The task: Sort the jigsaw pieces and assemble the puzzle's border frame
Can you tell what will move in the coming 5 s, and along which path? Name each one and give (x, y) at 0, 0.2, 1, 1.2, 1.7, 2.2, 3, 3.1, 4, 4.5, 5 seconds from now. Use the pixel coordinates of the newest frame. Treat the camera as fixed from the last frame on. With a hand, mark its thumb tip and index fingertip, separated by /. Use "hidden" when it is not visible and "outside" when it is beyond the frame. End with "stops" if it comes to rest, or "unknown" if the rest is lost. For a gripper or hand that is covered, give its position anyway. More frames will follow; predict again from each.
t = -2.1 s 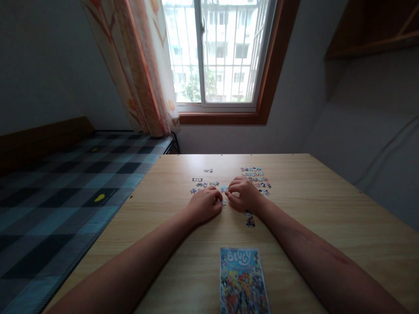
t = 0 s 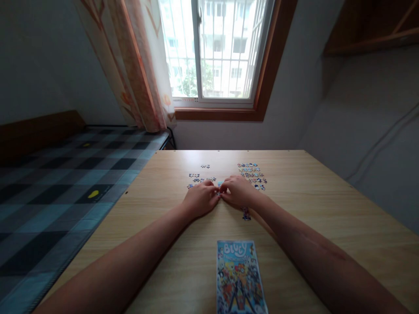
light blue jigsaw edge piece: (219, 194) (221, 195) (220, 197) (219, 197) (218, 197) (219, 198) (219, 196) (220, 197) (216, 197) (217, 187) (216, 184)
left hand: (219, 196)/(220, 193) (218, 196)/(220, 195) (220, 199)/(219, 197) (219, 198)/(219, 197) (219, 199)/(217, 196) (215, 195)/(217, 193) (217, 197)/(215, 196) (218, 196)/(213, 196) (205, 178)/(204, 188) (209, 180)/(210, 187) (215, 182)/(214, 191)
right hand: (222, 194)/(221, 195) (222, 190)/(223, 191) (225, 185)/(225, 188) (225, 183)/(226, 185) (225, 186)/(225, 188) (226, 184)/(224, 187) (223, 193)/(221, 195) (224, 193)/(221, 194) (219, 197)/(219, 198) (217, 187)/(219, 189) (220, 184)/(218, 184)

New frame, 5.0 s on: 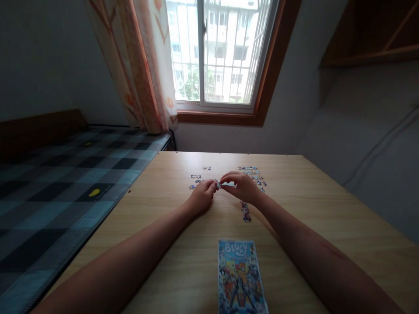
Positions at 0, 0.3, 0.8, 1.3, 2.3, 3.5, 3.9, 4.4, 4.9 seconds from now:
blue patterned jigsaw edge piece: (210, 181) (210, 181) (210, 181) (210, 181) (210, 181) (210, 181) (207, 184) (210, 190) (215, 195)
left hand: (217, 183)/(216, 192) (216, 184)/(217, 193) (215, 192)/(220, 189) (216, 192)/(220, 191) (212, 194)/(221, 190) (176, 170)/(179, 165) (206, 189)/(211, 182) (205, 191)/(212, 191) (212, 194)/(211, 194)
right hand: (222, 185)/(220, 185) (222, 187)/(219, 190) (225, 190)/(222, 192) (223, 190)/(221, 193) (234, 182)/(227, 183) (234, 177)/(232, 181) (234, 177)/(232, 182) (232, 177)/(231, 182) (229, 179)/(228, 184)

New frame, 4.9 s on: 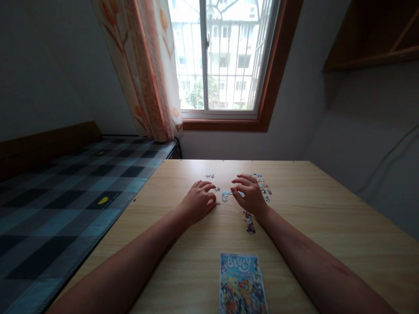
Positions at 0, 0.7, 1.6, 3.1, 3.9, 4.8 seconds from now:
blue patterned jigsaw edge piece: (218, 204) (224, 202) stops
left hand: (216, 203)/(215, 203) (222, 202)/(221, 201) (222, 201)/(224, 202) (221, 201)/(222, 205) (222, 200)/(226, 203) (180, 180)/(186, 176)
right hand: (232, 188)/(232, 193) (230, 196)/(223, 198) (231, 198)/(224, 202) (240, 187)/(234, 190) (243, 185)/(238, 189) (245, 183)/(239, 187)

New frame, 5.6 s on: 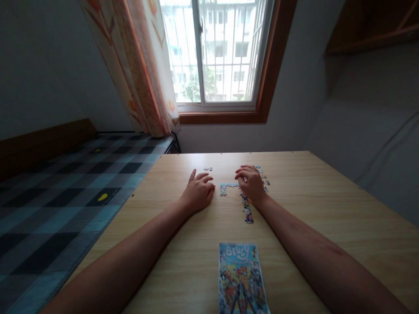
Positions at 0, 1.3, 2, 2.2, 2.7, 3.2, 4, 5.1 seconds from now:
dark multicolored jigsaw edge piece: hidden (218, 192) (221, 187) (221, 185) (222, 187) (224, 190) (221, 197) (224, 198)
left hand: (213, 189)/(215, 191) (217, 194)/(219, 193) (222, 186)/(218, 186) (222, 185)/(218, 185) (222, 186)/(218, 184) (215, 190)/(222, 191) (217, 195)/(225, 195) (217, 195)/(224, 198)
right hand: (240, 176)/(235, 181) (241, 177)/(236, 182) (226, 188)/(225, 188) (225, 190)/(223, 190) (223, 190)/(222, 192) (229, 192)/(227, 193) (226, 199)/(224, 203) (230, 186)/(229, 190)

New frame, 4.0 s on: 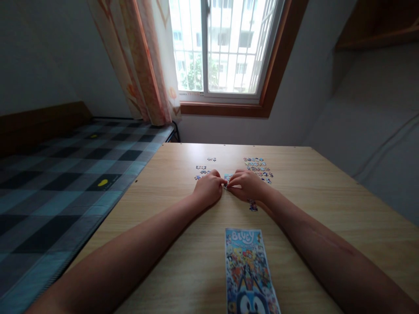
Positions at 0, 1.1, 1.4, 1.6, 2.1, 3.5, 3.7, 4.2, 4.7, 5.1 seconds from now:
left hand: (221, 185)/(228, 184) (221, 184)/(228, 187) (226, 186)/(229, 189) (227, 187)/(229, 191) (219, 178)/(224, 179) (204, 177)/(210, 168) (209, 178)/(215, 172) (213, 183)/(215, 185) stops
right hand: (230, 188)/(228, 192) (234, 176)/(233, 180) (235, 177)/(234, 180) (235, 177)/(234, 181) (236, 173)/(236, 178) (241, 165)/(239, 168) (244, 164)/(242, 167) (248, 167)/(245, 170) (241, 174)/(238, 177) (237, 176)/(235, 179)

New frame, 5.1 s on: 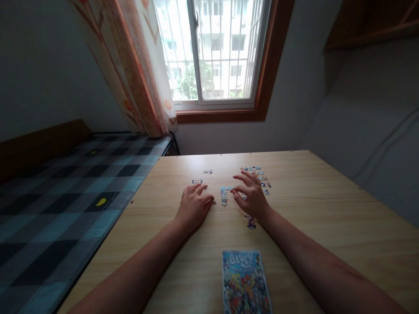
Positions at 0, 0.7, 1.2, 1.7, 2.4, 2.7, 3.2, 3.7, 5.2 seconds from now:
purple multicolored jigsaw edge piece: (214, 203) (223, 208) stops
left hand: (212, 201)/(213, 201) (221, 207)/(220, 207) (224, 205)/(223, 206) (224, 209)/(225, 207) (222, 207)/(225, 207) (224, 208)/(227, 209) (218, 205)/(225, 203) (184, 189)/(187, 191) (204, 195)/(207, 190)
right hand: (234, 191)/(232, 194) (231, 199)/(226, 200) (229, 201)/(226, 204) (230, 201)/(227, 203) (233, 201)/(230, 203) (233, 202)/(230, 203) (236, 195)/(231, 196) (237, 190)/(233, 191) (236, 191)/(231, 192)

